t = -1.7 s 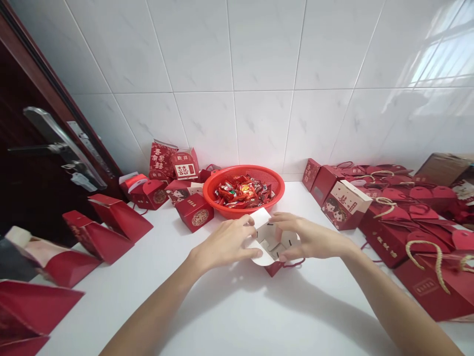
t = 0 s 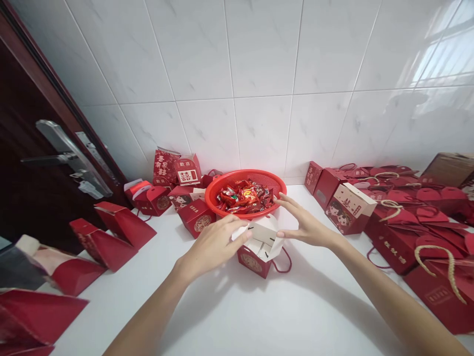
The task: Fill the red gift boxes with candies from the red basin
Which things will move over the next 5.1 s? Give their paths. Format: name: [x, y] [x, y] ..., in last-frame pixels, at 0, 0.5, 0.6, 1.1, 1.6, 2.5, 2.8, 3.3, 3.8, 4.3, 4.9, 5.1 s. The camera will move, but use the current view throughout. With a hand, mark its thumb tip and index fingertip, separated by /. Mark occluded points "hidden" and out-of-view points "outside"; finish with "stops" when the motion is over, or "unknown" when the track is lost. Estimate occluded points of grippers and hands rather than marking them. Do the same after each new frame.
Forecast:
left hand: [249, 229]/[250, 227] [248, 222]/[249, 201] [245, 220]/[251, 201] [251, 198]/[253, 185] [246, 190]/[253, 175] [249, 213]/[257, 200] [253, 215]/[258, 201] [251, 213]/[257, 210] [253, 193]/[250, 187] [254, 187]/[260, 180] [253, 183]/[259, 182] [252, 184]/[253, 184]
right hand: [276, 234]/[271, 199] [257, 186]/[255, 185] [255, 190]/[253, 190] [253, 193]/[253, 187] [255, 194]/[255, 182] [262, 184]/[265, 178] [262, 186]/[263, 180] [261, 186]/[262, 181] [260, 177]/[259, 183] [262, 187]/[257, 182] [260, 180]/[262, 185] [262, 178]/[263, 184]

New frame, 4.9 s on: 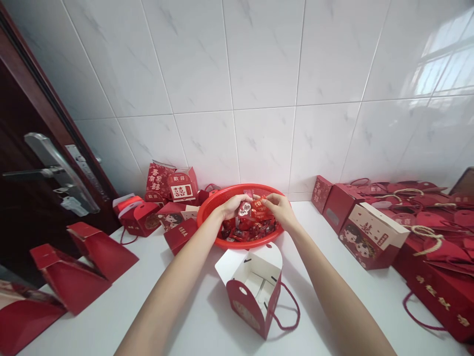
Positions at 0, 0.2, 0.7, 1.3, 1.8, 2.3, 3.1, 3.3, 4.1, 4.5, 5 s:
handful of red wrapped candies: [251, 208] [251, 206] [256, 207] [253, 202] [257, 204] [274, 200] stops
left hand: [254, 201]/[260, 200] [253, 202]/[254, 202] [263, 204]/[264, 206] [258, 211]/[260, 208] [262, 217]/[268, 201] [265, 213]/[271, 217] [262, 245]/[261, 236] [260, 242]/[264, 233] [248, 206]/[250, 197] [245, 203]/[247, 191] [246, 207]/[245, 184]
right hand: [262, 199]/[264, 204] [263, 196]/[265, 202] [261, 198]/[263, 203] [251, 197]/[256, 200] [253, 203]/[257, 199] [275, 192]/[276, 193] stops

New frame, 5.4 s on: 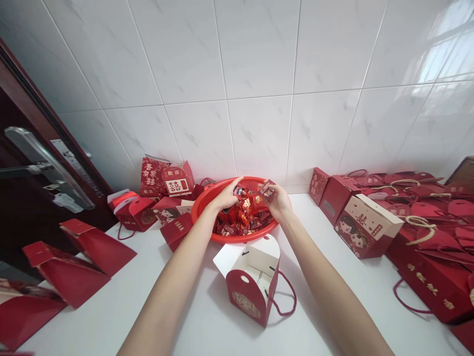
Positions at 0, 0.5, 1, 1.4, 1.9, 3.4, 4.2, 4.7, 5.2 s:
small dark wrapped candy: [239, 191] [239, 191] [240, 191] [241, 194] [240, 193] [248, 184] [254, 186] hidden hidden
left hand: [237, 203]/[243, 177] [238, 203]/[243, 176] [237, 202]/[244, 180] [242, 204]/[247, 187] [242, 200]/[247, 187] [254, 188]/[253, 185] [255, 190]/[259, 179] [249, 216]/[256, 213] [247, 223]/[252, 195]
right hand: [268, 187]/[266, 182] [267, 188]/[266, 184] [267, 188]/[268, 183] [266, 186]/[268, 183] [267, 181]/[267, 182] [264, 185]/[263, 185] [257, 188]/[261, 184] [265, 185]/[270, 184] [265, 185]/[270, 184]

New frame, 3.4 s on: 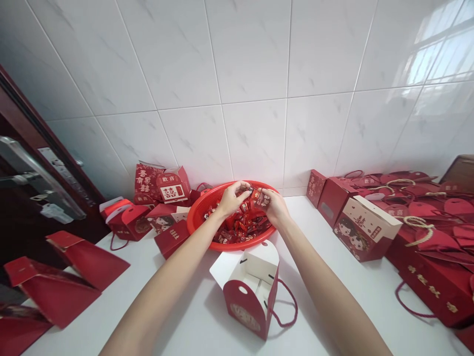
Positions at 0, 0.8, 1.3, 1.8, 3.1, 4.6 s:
handful of red wrapped candies: [261, 199] [259, 202] [264, 199] [264, 200] [261, 202] [256, 307]
red and gold candy packet: hidden hidden hidden hidden [235, 192] [246, 250]
left hand: [251, 193]/[249, 189] [252, 195]/[255, 183] [247, 221]/[254, 218] [245, 228]/[249, 199] [237, 192]/[233, 180] [248, 249]/[243, 243]
right hand: [261, 189]/[260, 189] [254, 193]/[258, 189] [262, 189]/[267, 188] [262, 189]/[267, 188] [257, 191]/[260, 188] [248, 250]/[249, 240]

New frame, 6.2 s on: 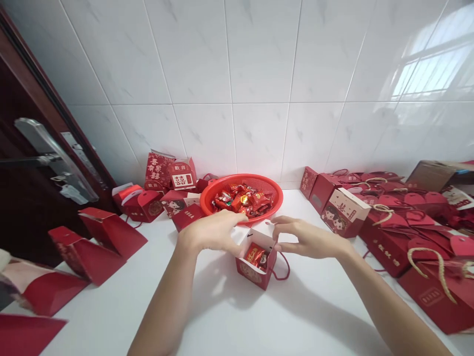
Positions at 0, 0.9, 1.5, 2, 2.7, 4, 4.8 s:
red gift box with cord handle: [256, 261] [263, 271] [262, 269] [264, 263] [285, 263] [291, 261] outside
left hand: [244, 254]/[246, 235] [263, 302]/[272, 250] [265, 255]/[265, 244] [260, 247]/[262, 238] [278, 215]/[278, 208] [291, 254]/[286, 237] [285, 268]/[285, 258]
right hand: [274, 247]/[276, 246] [274, 252]/[273, 230] [280, 240]/[277, 251] unknown

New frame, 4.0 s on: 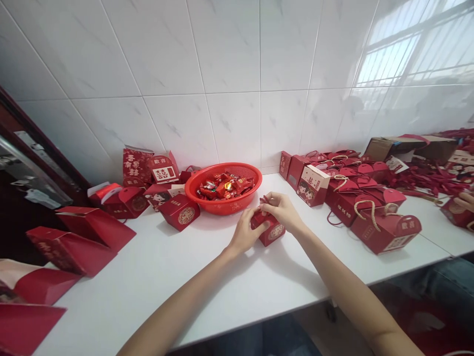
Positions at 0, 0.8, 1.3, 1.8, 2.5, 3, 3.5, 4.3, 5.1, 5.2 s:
red gift box with cord handle: [268, 225] [431, 188] [419, 207] [411, 221] hidden hidden hidden hidden hidden hidden
red gift box with gold emblem: [180, 212] [180, 212] [180, 212] [180, 212] [180, 212] [178, 197] [210, 197] [226, 221] stops
left hand: [268, 221]/[264, 209] [265, 233]/[265, 227] [265, 233]/[264, 228] [263, 236]/[266, 232] [182, 215]/[167, 199] [178, 210]/[142, 187] [201, 209]/[187, 191] [203, 214]/[205, 195] [205, 223]/[213, 232] [208, 221]/[215, 228]
right hand: [260, 206]/[265, 205] [461, 145]/[472, 143] unknown

